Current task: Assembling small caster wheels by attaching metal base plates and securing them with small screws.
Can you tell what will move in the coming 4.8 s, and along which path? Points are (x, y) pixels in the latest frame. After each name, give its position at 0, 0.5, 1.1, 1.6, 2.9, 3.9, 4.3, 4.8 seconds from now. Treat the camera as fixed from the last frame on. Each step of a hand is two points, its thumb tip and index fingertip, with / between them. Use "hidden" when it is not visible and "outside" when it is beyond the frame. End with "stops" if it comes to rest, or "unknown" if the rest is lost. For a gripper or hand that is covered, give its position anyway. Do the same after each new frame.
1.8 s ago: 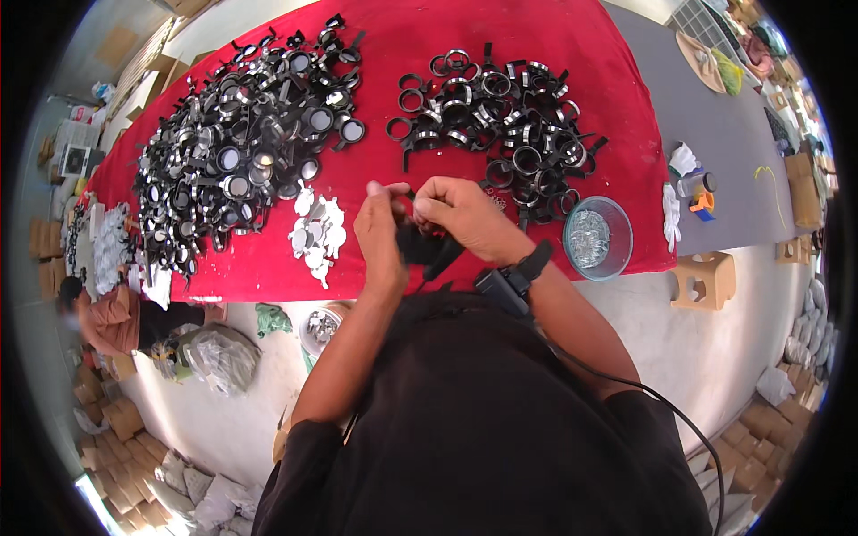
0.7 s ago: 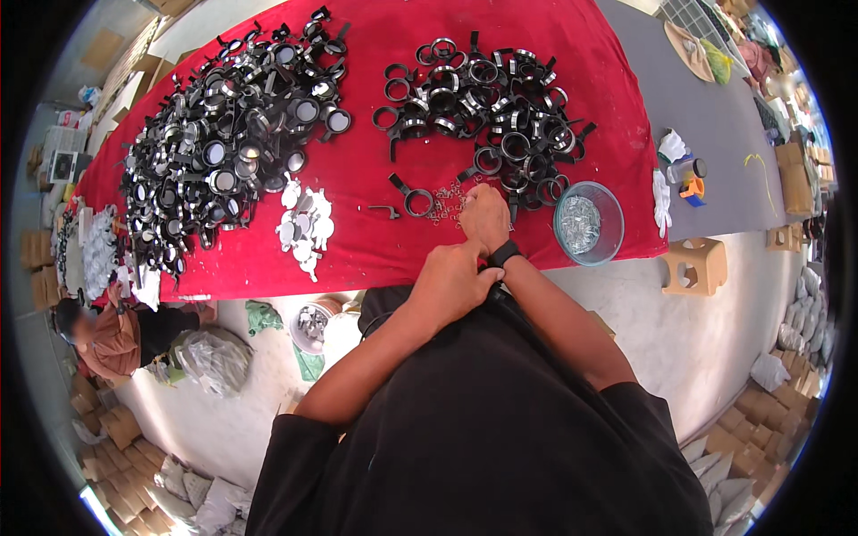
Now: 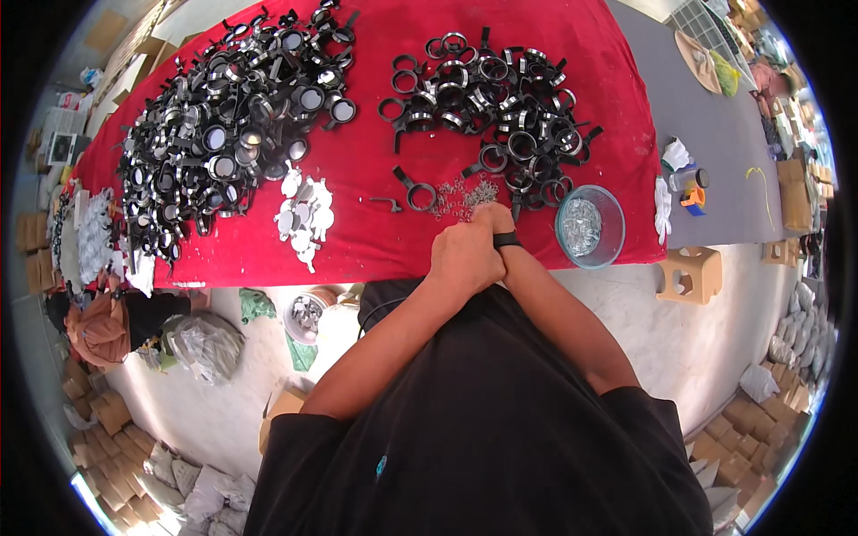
black strap-on camera with cable: (504, 244) (496, 265) (498, 273) (481, 262) (441, 221) (445, 176) (483, 185) (446, 205)
left hand: (491, 249)/(480, 226) (469, 263)/(464, 256) (476, 260)/(476, 248) (463, 260)/(466, 251) (432, 213)/(425, 209) (449, 154)/(443, 147) (501, 146)/(498, 120) (714, 518)/(700, 496)
right hand: (475, 212)/(476, 215) (463, 234)/(459, 226) (457, 241)/(450, 238) (456, 250)/(453, 245) (486, 242)/(478, 227) (407, 227)/(416, 173) (450, 203)/(451, 183) (438, 234)/(437, 214)

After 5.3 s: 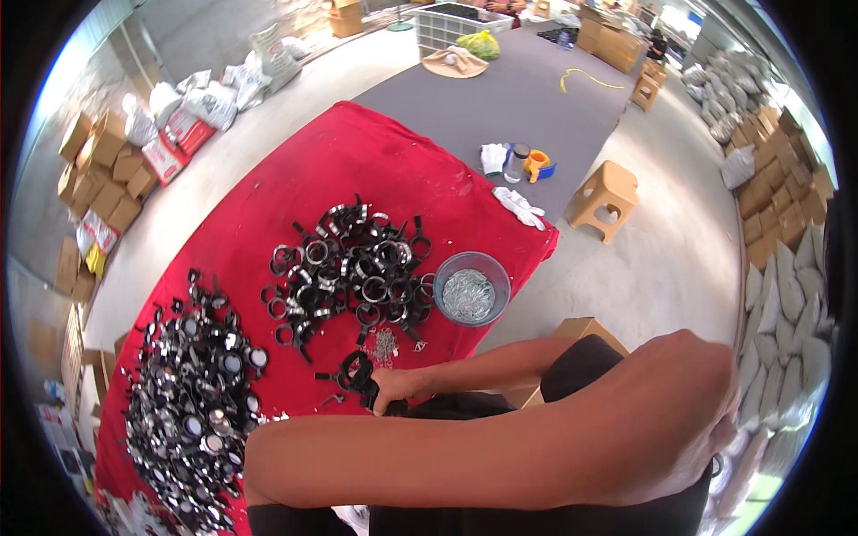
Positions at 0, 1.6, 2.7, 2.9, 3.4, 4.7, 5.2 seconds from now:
black strap-on camera with cable: hidden (381, 371) hidden hidden hidden (369, 379) (333, 407)
black strap-on camera with cable: (358, 377) (352, 333) (332, 392) (339, 378) (353, 365) (346, 353) (301, 365)
left hand: (699, 418)/(676, 429) (281, 394)/(284, 376) (296, 375)/(309, 375) (303, 361)/(317, 361) (326, 343)/(339, 348) (344, 339)/(346, 340) (304, 367)/(302, 363)
right hand: (378, 418)/(361, 404) (363, 379)/(333, 335) (339, 367)/(328, 361) (361, 354)/(356, 361) outside outside (325, 394)/(318, 361)

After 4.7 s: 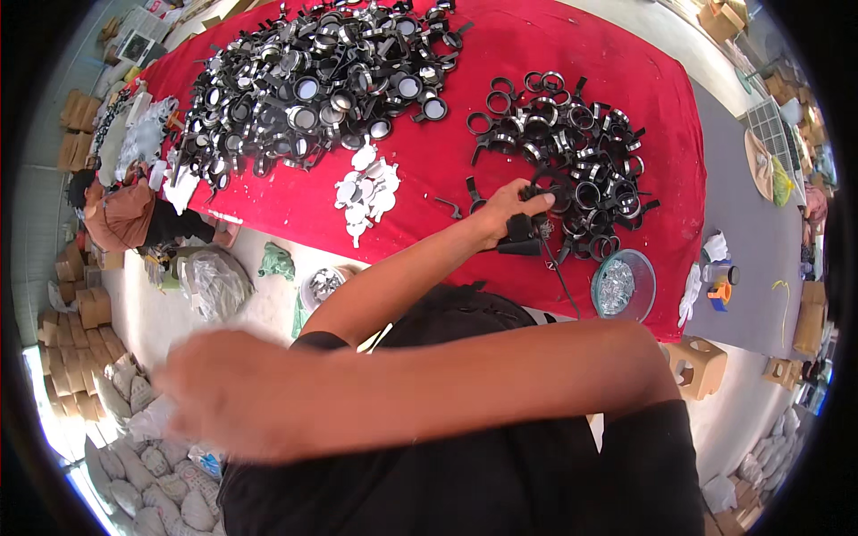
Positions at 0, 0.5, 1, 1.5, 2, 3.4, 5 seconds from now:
black strap-on camera with cable: (519, 241) (478, 223) (504, 265) (501, 271) (544, 273) (631, 329) (682, 310)
black strap-on camera with cable: (534, 204) (504, 164) (552, 227) (578, 279) (582, 274) (661, 335) (702, 298)
left hand: (552, 196)/(543, 195) (509, 171)/(501, 163) (536, 209)/(542, 218) (524, 205)/(521, 212) (540, 201)/(550, 218) (621, 367)/(630, 316) (555, 312)/(550, 319)
right hand: (187, 416)/(204, 407) (507, 215)/(516, 180) (516, 243)/(507, 229) (549, 265)/(544, 265) (541, 271)/(548, 260) (627, 333)/(633, 302) (678, 319)/(669, 283)

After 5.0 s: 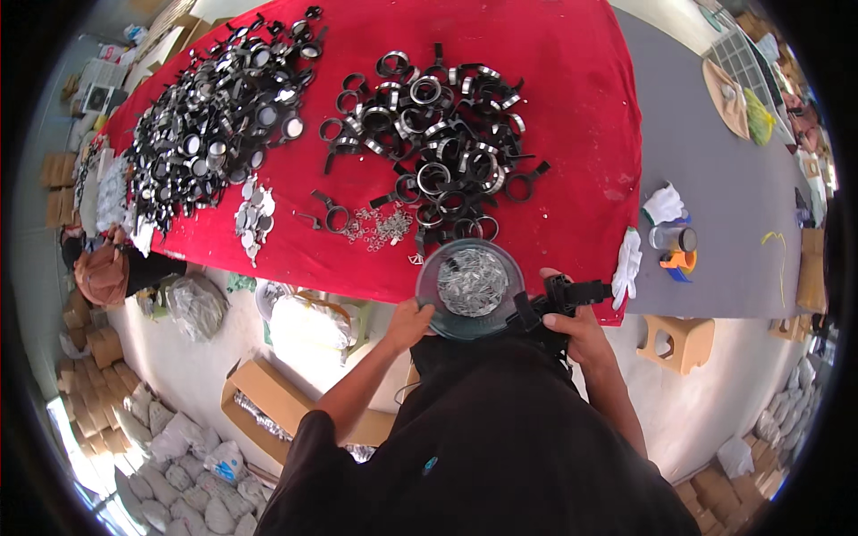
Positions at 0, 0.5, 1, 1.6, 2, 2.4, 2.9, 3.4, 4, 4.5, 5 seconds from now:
clear bowl of screws: (471, 288) (316, 265) (329, 243) stops
black strap-on camera with cable: (528, 314) (538, 269) (555, 227) (539, 220) (543, 209) (564, 209) stops
black strap-on camera with cable: (574, 293) (576, 254) (584, 220) (594, 224) (599, 205) (612, 206) stops
left hand: (430, 307)/(431, 313) (316, 301)/(323, 297) (409, 278)/(411, 278) (528, 231)/(509, 224) (532, 224)/(510, 216) (555, 306)/(552, 292) (573, 339)/(566, 326) (584, 351)/(579, 331) (589, 355)/(589, 336) (572, 361)/(571, 333) (571, 358)/(571, 324)
right hand: (543, 321)/(546, 270) (545, 276)/(546, 237) (554, 240)/(556, 214) (586, 235)/(605, 211) (601, 217)/(618, 193) (596, 298)/(591, 291) (598, 343)/(593, 332) (606, 355)/(600, 332) (605, 358)/(600, 336) (602, 355)/(593, 335) (583, 360)/(576, 332)

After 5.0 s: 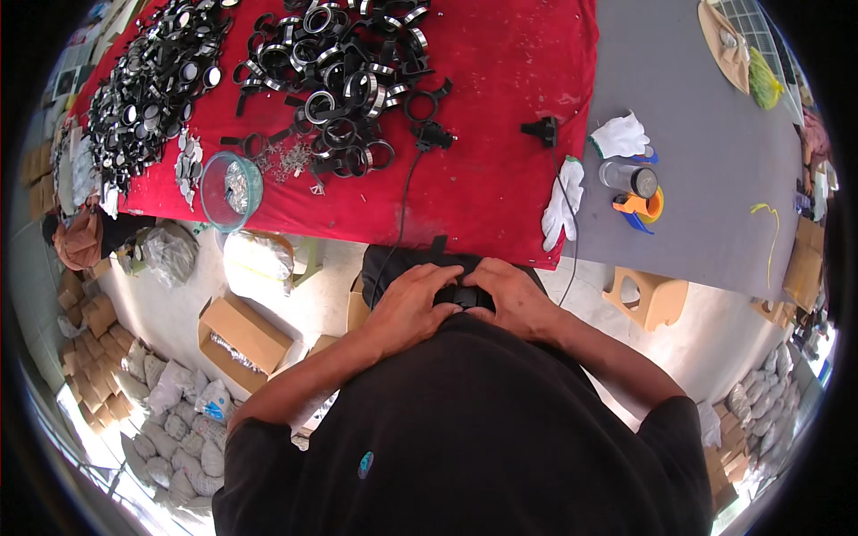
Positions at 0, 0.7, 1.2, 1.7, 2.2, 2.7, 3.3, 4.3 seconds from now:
left hand: (454, 309)/(458, 269) (455, 310)/(459, 281) (455, 314)/(461, 284) (450, 311)/(452, 283) (387, 262)/(390, 267) (374, 379)/(377, 379) (373, 390)/(379, 388) (425, 430)/(429, 428)
right hand: (470, 313)/(465, 280) (471, 313)/(471, 284) (470, 316)/(474, 290) (470, 322)/(466, 286) (532, 248)/(520, 245) (594, 327)/(579, 340) (545, 369)/(537, 372) (564, 388)/(557, 386)

